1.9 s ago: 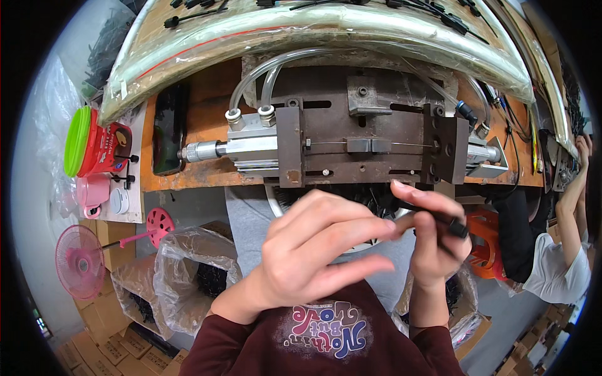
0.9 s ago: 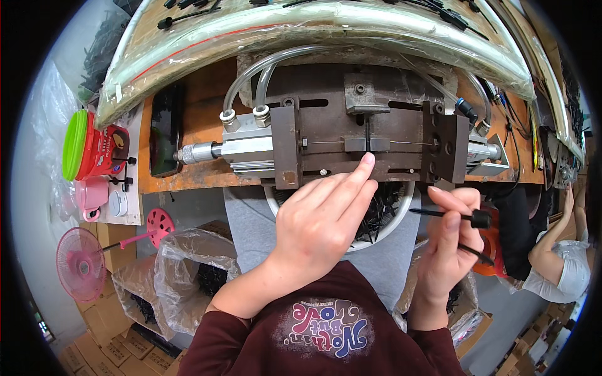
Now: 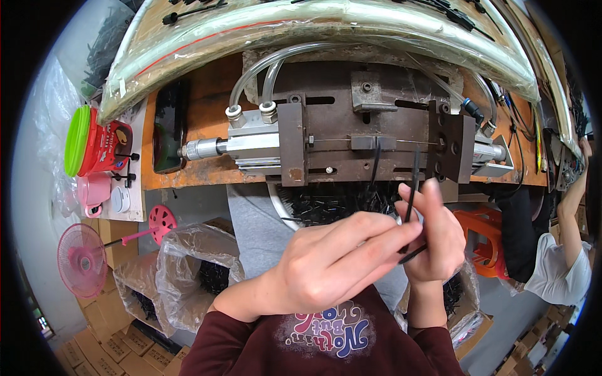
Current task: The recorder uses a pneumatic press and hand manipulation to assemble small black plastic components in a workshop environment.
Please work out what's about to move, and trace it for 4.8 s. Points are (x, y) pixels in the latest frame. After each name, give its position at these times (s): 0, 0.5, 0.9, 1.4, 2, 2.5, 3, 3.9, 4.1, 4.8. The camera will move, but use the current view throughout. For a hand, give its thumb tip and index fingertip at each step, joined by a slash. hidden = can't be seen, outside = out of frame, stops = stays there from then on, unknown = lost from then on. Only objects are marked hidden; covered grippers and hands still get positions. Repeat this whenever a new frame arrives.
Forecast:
black plastic stem with cap: (412, 197) (374, 139) (374, 156) hidden hidden hidden hidden hidden hidden hidden
black plastic stem with cap: (414, 254) (475, 241) (447, 231) (375, 138) (375, 134) (374, 133) hidden hidden hidden hidden
bunch of black plastic stems: hidden hidden hidden hidden outside outside (499, 85) (492, 159) (489, 174) (450, 208)
black plastic stem with cap: hidden hidden hidden hidden hidden hidden hidden (394, 207) (375, 142) (374, 155)
left hand: (386, 251)/(409, 225) (369, 200)/(374, 179) (396, 246)/(418, 224) (370, 214)/(371, 193) (374, 197)/(374, 182) (373, 196)/(374, 182) (391, 228)/(365, 127) (376, 257)/(383, 231) (368, 208)/(372, 189) (386, 232)/(402, 208)
right hand: (400, 204)/(419, 178) (504, 237)/(449, 216) (493, 211)/(420, 187) (399, 2)/outside outside outside (499, 63)/(486, 66) (505, 144)/(494, 138) (504, 159)/(491, 154) (444, 194)/(441, 196)

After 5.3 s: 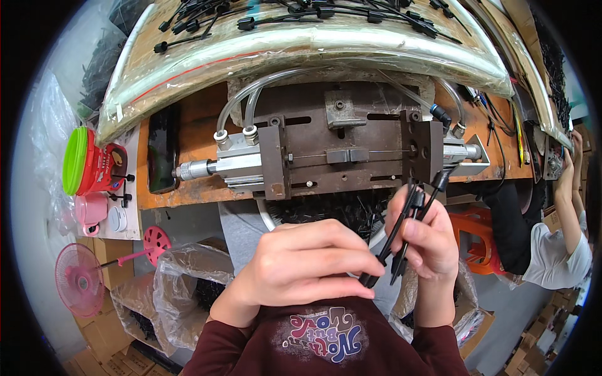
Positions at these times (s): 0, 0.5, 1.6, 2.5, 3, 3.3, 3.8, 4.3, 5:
bunch of black plastic stems: (414, 221) (427, 219) (454, 206) (439, 218) (426, 219) (450, 217) (435, 243) (443, 242) hidden
black plastic stem with cap: (388, 243) (348, 150) hidden hidden hidden hidden hidden hidden hidden
black plastic stem with cap: hidden hidden (355, 182) (349, 152) (349, 175) hidden hidden hidden hidden
black plastic stem with cap: hidden hidden hidden hidden (385, 238) (348, 153) (349, 165) hidden hidden
black plastic stem with cap: hidden hidden hidden hidden hidden hidden hidden (350, 165) (349, 150)
left hand: (365, 294)/(375, 267) (354, 209)/(352, 191) (352, 236)/(348, 217) (351, 206)/(349, 193) (373, 270)/(385, 246) (352, 212)/(352, 194) (376, 241)/(372, 210) (350, 220)/(354, 200) (350, 208)/(352, 192)
right hand: (402, 222)/(402, 217) (436, 197)/(431, 205) (467, 186)/(455, 187) (447, 200)/(440, 201) (433, 202)/(413, 187) (442, 215)/(446, 198) (419, 224)/(431, 211) (420, 213)/(431, 186) (377, 223)/(392, 207)

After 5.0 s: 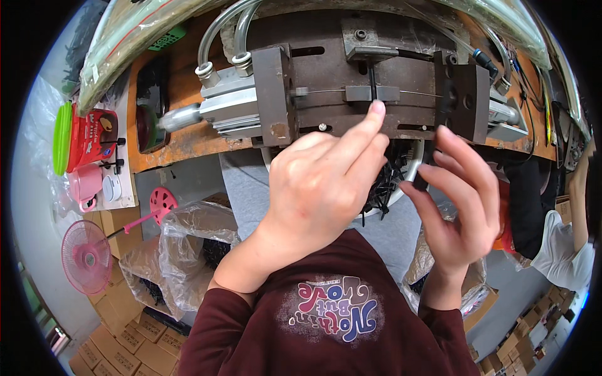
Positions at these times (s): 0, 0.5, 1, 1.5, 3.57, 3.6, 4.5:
white plastic colander basket: (342, 169) (342, 169) (342, 169) (340, 169) (250, 142) (243, 144) (205, 283)
heap of black plastic parts: (386, 177) (386, 177) (386, 177) (337, 171) (251, 145) (244, 146) (210, 273)
black plastic stem with cap: (431, 150) (377, 99) (382, 103) hidden hidden hidden hidden
left hand: (372, 161)/(376, 141) (347, 236)/(350, 222) (315, 224)/(309, 186) (312, 199)/(310, 152) (189, 145)/(189, 139) (183, 146)/(182, 140) (201, 310)/(201, 303)
right hand: (405, 182)/(427, 163) (383, 155)/(385, 140) (373, 214)/(397, 179) (352, 201)/(366, 159) (327, 80)/(321, 78) (314, 78)/(308, 77) (204, 221)/(213, 229)

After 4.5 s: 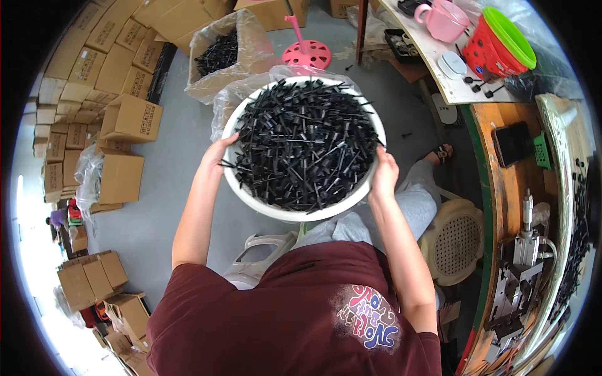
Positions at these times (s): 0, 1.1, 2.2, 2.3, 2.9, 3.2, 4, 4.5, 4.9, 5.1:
white plastic colander basket: (304, 149) (280, 111) (441, 271) (447, 270) (462, 262) (454, 270) (457, 278) (451, 275) stops
heap of black plastic parts: (304, 146) hidden (296, 131) stops
bunch of black plastic stems: hidden hidden hidden hidden hidden hidden hidden (572, 241) (582, 259) hidden
left hand: (238, 134)/(244, 131) (303, 73)/(270, 68) (436, 307)/(456, 298) (424, 305)/(439, 301) (414, 285)/(430, 283) (403, 269)/(420, 265) (390, 273)/(412, 277) (387, 268)/(405, 270) (389, 261)/(399, 260) (391, 263)/(403, 262)
right hand: (380, 146)/(374, 156) (413, 201)/(409, 201) (424, 319)/(434, 319) (430, 307)/(437, 312) (416, 273)/(419, 269) (402, 288)/(409, 278) (567, 287)/(570, 287) (573, 237)/(580, 241) (579, 255)/(580, 257) unknown

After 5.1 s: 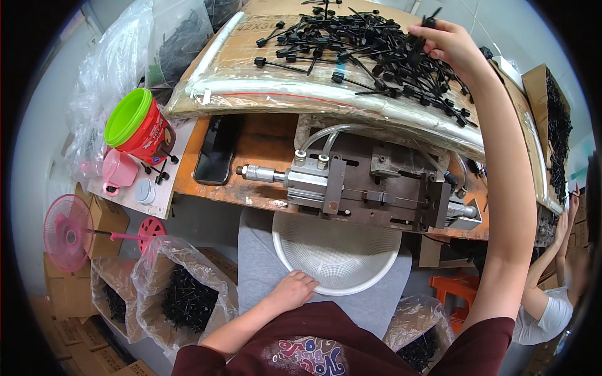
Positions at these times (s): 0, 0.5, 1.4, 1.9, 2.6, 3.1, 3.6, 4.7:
bunch of black plastic stems: (425, 32) (456, 43) (450, 220) (433, 239) (408, 237) hidden hidden hidden
black plastic stem with cap: hidden hidden (381, 212) (383, 194) (381, 206) hidden hidden hidden
black plastic stem with cap: hidden hidden hidden hidden (406, 239) (383, 194) (381, 204) hidden
black plastic stem with cap: hidden hidden hidden hidden hidden (435, 249) (419, 234) (382, 192)
left hand: (312, 295)/(318, 284) (348, 305)/(365, 280) (366, 252)/(377, 235) (370, 237)/(377, 223) (384, 280)/(398, 260) (371, 238)/(379, 222) (389, 261)/(408, 236) (369, 232)/(376, 225)
right hand: (409, 27)/(412, 29) (441, 44)/(438, 44) (435, 221)/(441, 209) (422, 243)/(431, 229) (402, 250)/(403, 237) (421, 247)/(430, 238) (414, 229)/(413, 233) (408, 96)/(408, 76)

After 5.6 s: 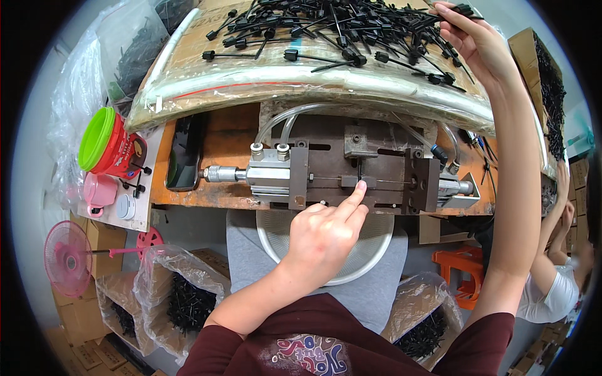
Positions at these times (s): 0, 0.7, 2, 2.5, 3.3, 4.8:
bunch of black plastic stems: (455, 13) (449, 99) (411, 223) (419, 222) (406, 244) (437, 225)
black plastic stem with cap: hidden (405, 141) (359, 184) hidden hidden hidden
black plastic stem with cap: hidden hidden hidden hidden (390, 252) (263, 63)
left hand: (351, 223)/(358, 214) (396, 177)/(398, 131) (364, 242)/(370, 222) (350, 239)/(351, 224) (373, 263)/(388, 239) (266, 116)/(261, 82)
right hand: (442, 8)/(437, 8) (477, 92)/(461, 73) (419, 216)/(414, 207) (432, 215)/(423, 204) (419, 230)/(410, 223) (436, 232)/(436, 217)

